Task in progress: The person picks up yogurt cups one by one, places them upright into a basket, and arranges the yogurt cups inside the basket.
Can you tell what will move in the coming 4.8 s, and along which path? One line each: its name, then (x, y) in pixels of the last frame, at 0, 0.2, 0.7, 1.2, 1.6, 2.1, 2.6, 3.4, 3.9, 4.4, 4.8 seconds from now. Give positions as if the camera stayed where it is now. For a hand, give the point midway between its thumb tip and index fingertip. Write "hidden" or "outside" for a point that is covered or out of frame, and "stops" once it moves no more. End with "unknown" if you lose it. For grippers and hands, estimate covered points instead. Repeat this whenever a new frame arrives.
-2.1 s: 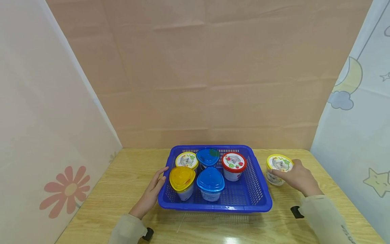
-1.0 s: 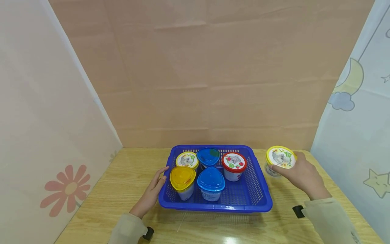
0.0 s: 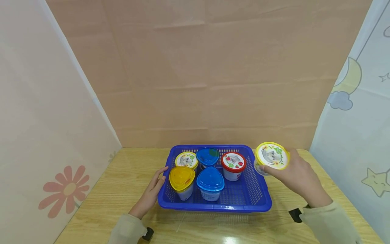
yogurt cup with round yellow-rimmed white lid: (271, 159) (266, 161) (256, 167) (249, 172) (244, 176) (239, 183) (238, 185) stops
right hand: (278, 160) (275, 161) (263, 166) (254, 172) (250, 176) (245, 183) (244, 186) (244, 187) (244, 189) (244, 192) (244, 192)

